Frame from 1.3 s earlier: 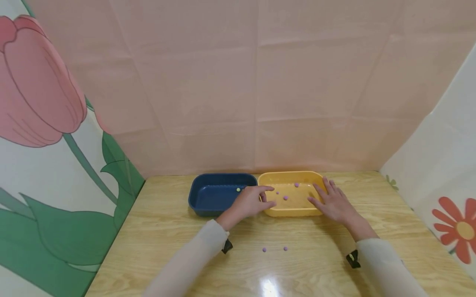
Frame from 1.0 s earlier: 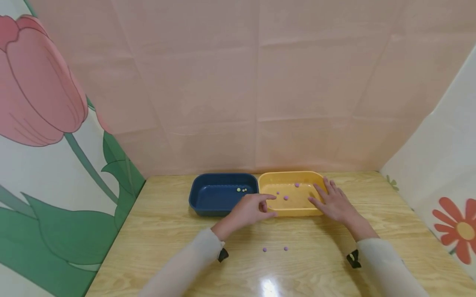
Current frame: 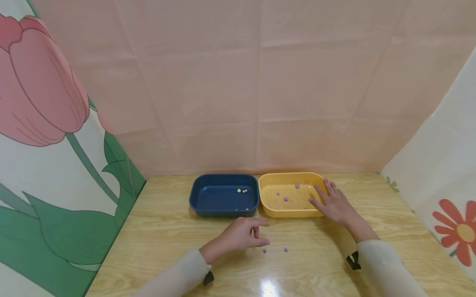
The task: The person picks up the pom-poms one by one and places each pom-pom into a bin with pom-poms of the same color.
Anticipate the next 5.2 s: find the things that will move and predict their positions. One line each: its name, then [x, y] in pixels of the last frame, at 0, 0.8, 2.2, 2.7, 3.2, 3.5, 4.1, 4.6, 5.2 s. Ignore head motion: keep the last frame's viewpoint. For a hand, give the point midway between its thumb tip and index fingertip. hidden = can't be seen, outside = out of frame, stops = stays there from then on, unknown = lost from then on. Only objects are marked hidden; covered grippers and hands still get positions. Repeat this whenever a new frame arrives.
small purple pom-pom: [265, 251] hidden [265, 251] [266, 249] [268, 241] [269, 235] [272, 221] [273, 212] [273, 203]
left hand: [279, 234] [277, 246] [275, 254] [275, 251] [277, 241] [278, 237] [281, 223] [283, 215] [284, 206]

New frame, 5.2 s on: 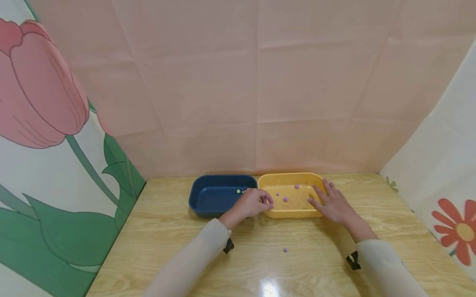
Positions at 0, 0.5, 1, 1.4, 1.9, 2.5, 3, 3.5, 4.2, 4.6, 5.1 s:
small purple pom-pom: [272, 204] [272, 197] [273, 192] hidden hidden hidden hidden hidden hidden hidden hidden
left hand: [283, 207] [282, 200] [283, 193] [283, 191] [283, 186] [284, 193] [289, 204] [293, 216] [297, 232] [298, 239] [298, 246]

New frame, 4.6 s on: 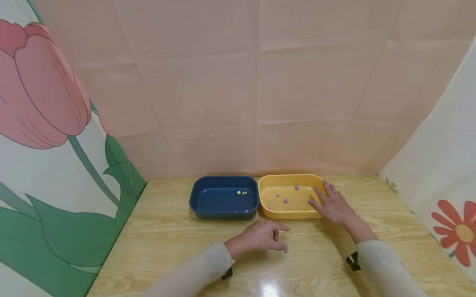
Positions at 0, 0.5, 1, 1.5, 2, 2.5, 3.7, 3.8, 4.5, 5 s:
small purple pom-pom: [286, 252] [286, 252] [286, 252] [286, 252] [287, 251] [286, 246] [288, 228] [289, 226] [287, 214] [283, 204]
left hand: [298, 240] [298, 246] [298, 251] [296, 252] [296, 253] [295, 247] [298, 230] [298, 228] [295, 216] [292, 206]

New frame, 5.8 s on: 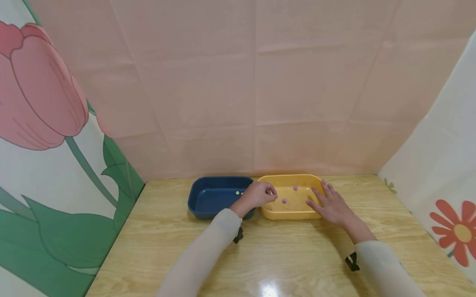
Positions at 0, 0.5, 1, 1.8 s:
left hand: [286, 198] [286, 196] [285, 189] [279, 185]

